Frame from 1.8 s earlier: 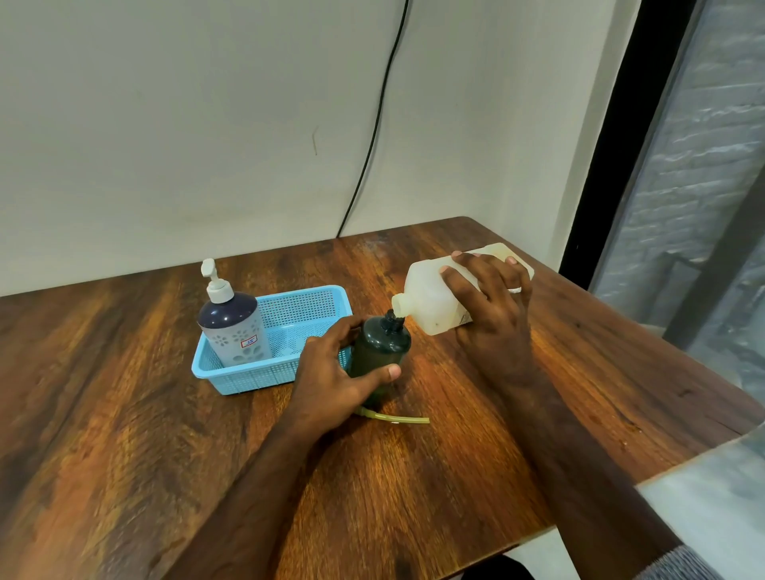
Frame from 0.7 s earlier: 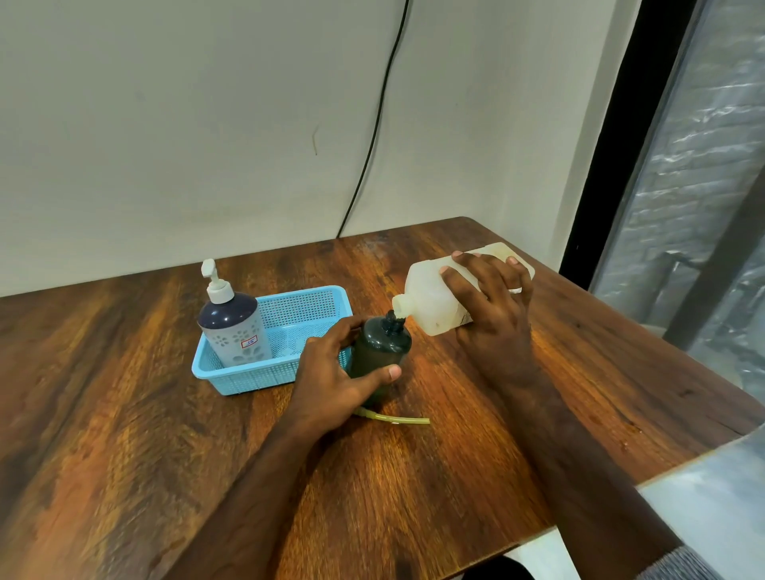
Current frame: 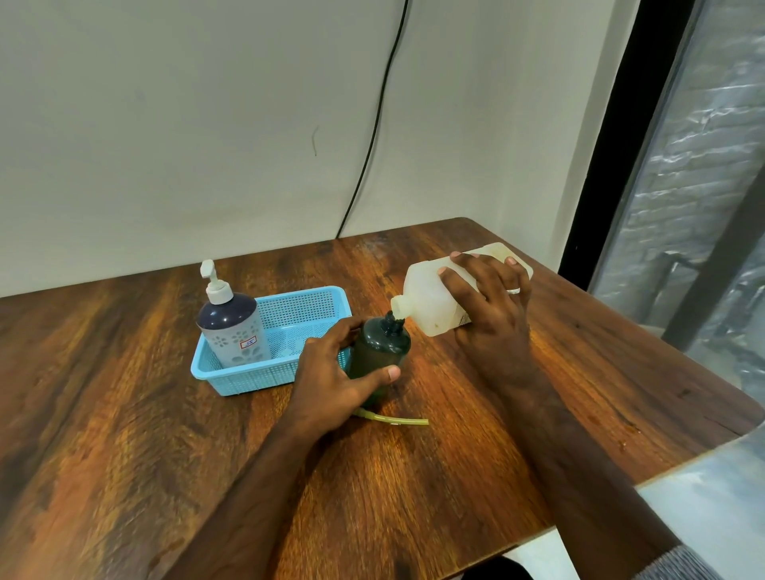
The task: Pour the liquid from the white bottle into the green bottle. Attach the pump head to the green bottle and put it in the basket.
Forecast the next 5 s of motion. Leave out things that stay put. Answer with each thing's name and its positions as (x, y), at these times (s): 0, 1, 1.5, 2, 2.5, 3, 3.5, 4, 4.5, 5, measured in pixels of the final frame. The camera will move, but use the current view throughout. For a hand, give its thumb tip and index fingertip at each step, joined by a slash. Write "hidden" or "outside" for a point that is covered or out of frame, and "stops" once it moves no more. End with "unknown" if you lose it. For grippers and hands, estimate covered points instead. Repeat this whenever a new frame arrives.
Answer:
white translucent refill bottle: (461, 288) (462, 287) (462, 287) (462, 288) (443, 298) (439, 305) (432, 316) (424, 324) stops
green bottle: (379, 355) (378, 356) (378, 355) (378, 355) (377, 356) (373, 354) (373, 353) (310, 385) (283, 409) (293, 404)
dark green pump head with yellow tube: (368, 415) (368, 415) (368, 415) (368, 415) (368, 415) (368, 415) (368, 415) (368, 415) (337, 381) (299, 232)
left hand: (401, 370)/(372, 316) (404, 370)/(372, 318) (398, 370)/(372, 320) (402, 370)/(371, 318) (399, 369)/(373, 318) (390, 357)/(366, 321) (386, 360)/(361, 317) (339, 390)/(296, 343) (300, 414)/(264, 360) (313, 409)/(275, 360)
right hand: (438, 312)/(448, 263) (438, 311)/(449, 261) (439, 313)/(449, 262) (439, 314)/(449, 264) (432, 322)/(441, 271) (411, 317)/(457, 265) (392, 338)/(466, 268) (368, 374)/(370, 359) (331, 381)/(333, 350) (312, 227)/(320, 202)

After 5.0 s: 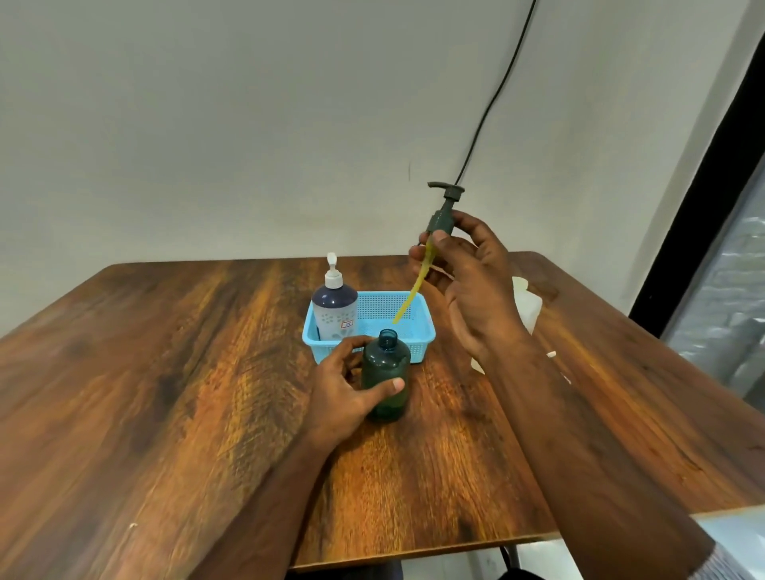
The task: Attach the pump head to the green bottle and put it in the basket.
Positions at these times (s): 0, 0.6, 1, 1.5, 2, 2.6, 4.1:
dark green pump head with yellow tube: (435, 237) (398, 297) (388, 306) (389, 319) stops
right hand: (436, 236)/(441, 218) (395, 294)/(402, 276) (384, 312)/(390, 283) (387, 333)/(388, 315) (369, 343)/(390, 328) (362, 342)/(396, 306) (377, 331)/(384, 309)

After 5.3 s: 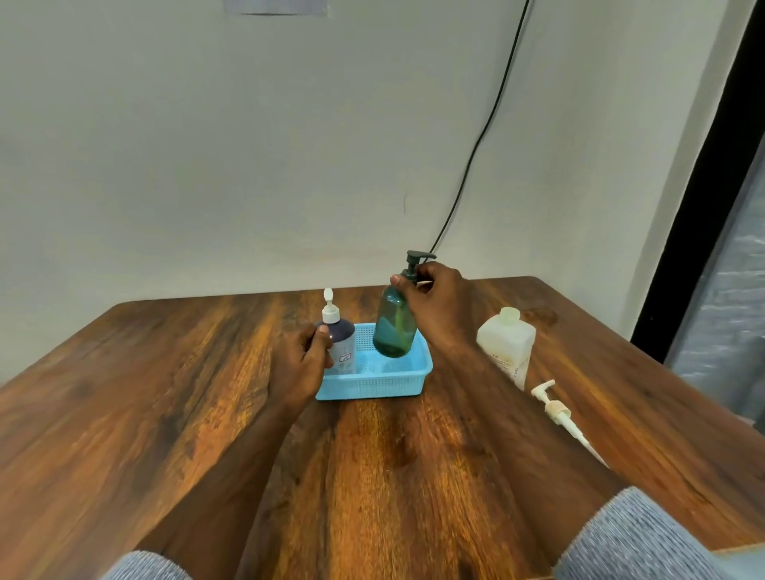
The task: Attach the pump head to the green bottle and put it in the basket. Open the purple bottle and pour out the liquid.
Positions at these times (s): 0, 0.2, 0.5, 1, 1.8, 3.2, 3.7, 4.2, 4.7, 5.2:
green bottle: (396, 321) (394, 335) stops
dark green pump head with yellow tube: (412, 268) (401, 286) (401, 301) stops
purple bottle with white label: (338, 347) (338, 347) (338, 347) (338, 347) (379, 344) (406, 418) (407, 418) (406, 416) (406, 416) (406, 410)
white pump head with straight tube: (330, 311) (330, 311) (330, 311) (330, 311) (395, 285) (410, 362) (408, 361) (409, 361) (409, 358) (461, 272)
left hand: (321, 328)/(334, 340) (325, 332)/(330, 340) (331, 339)/(323, 348) (301, 333)/(301, 349) (355, 334)/(357, 333) (426, 414)/(400, 361) stops
right hand: (394, 272)/(407, 274) (383, 291)/(396, 291) (386, 309)/(398, 304) (333, 340)/(355, 320) (363, 328)/(396, 296) (401, 375)/(420, 352) (408, 365)/(423, 331) (406, 365)/(423, 335) (396, 367)/(433, 326) (454, 273)/(497, 240)

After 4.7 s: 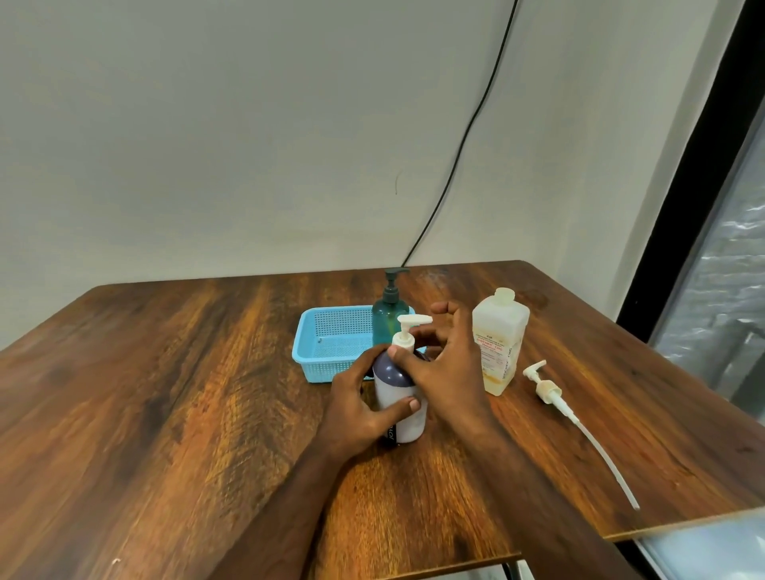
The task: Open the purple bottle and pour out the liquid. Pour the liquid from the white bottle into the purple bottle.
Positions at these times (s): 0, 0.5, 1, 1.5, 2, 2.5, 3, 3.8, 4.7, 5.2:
white translucent refill bottle: (498, 341) (498, 341) (498, 341) (498, 341) (498, 341) (504, 336) (478, 308) (468, 310) (475, 313) (479, 314)
purple bottle with white label: (400, 397) (400, 390) (393, 385) (397, 387) (401, 386) (427, 362) (418, 364) (403, 371) (397, 373) (392, 375)
white pump head with straight tube: (404, 338) (459, 249) (462, 385) (447, 395) (445, 401) stops
left hand: (415, 392)/(391, 339) (419, 393)/(393, 343) (418, 394)/(380, 339) (418, 394)/(388, 347) (417, 395)/(392, 347) (443, 368)/(420, 326) (438, 368)/(414, 324) (422, 370)/(401, 331) (418, 381)/(400, 335) (413, 382)/(396, 337)
right hand: (391, 348)/(429, 306) (452, 250)/(496, 216) (459, 393)/(461, 379) (445, 398)/(447, 389) (477, 371)/(493, 369) (477, 350)/(519, 317) (463, 332)/(496, 302) (444, 339)/(477, 296) (447, 343)/(471, 298) (450, 342)/(471, 298)

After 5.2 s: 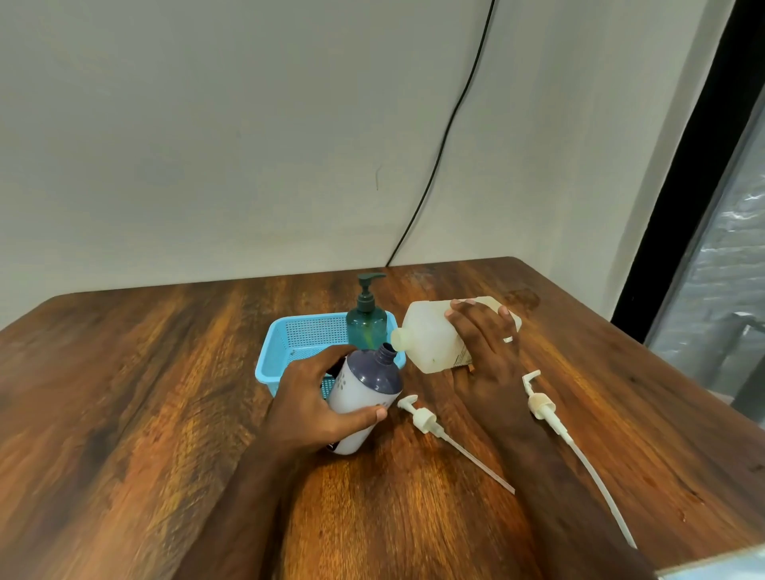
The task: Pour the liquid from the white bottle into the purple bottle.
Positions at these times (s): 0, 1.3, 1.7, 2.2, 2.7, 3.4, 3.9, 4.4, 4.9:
right hand: (431, 356)/(452, 307) (434, 356)/(449, 308) (438, 355)/(451, 307) (441, 353)/(451, 306) (443, 349)/(451, 304) stops

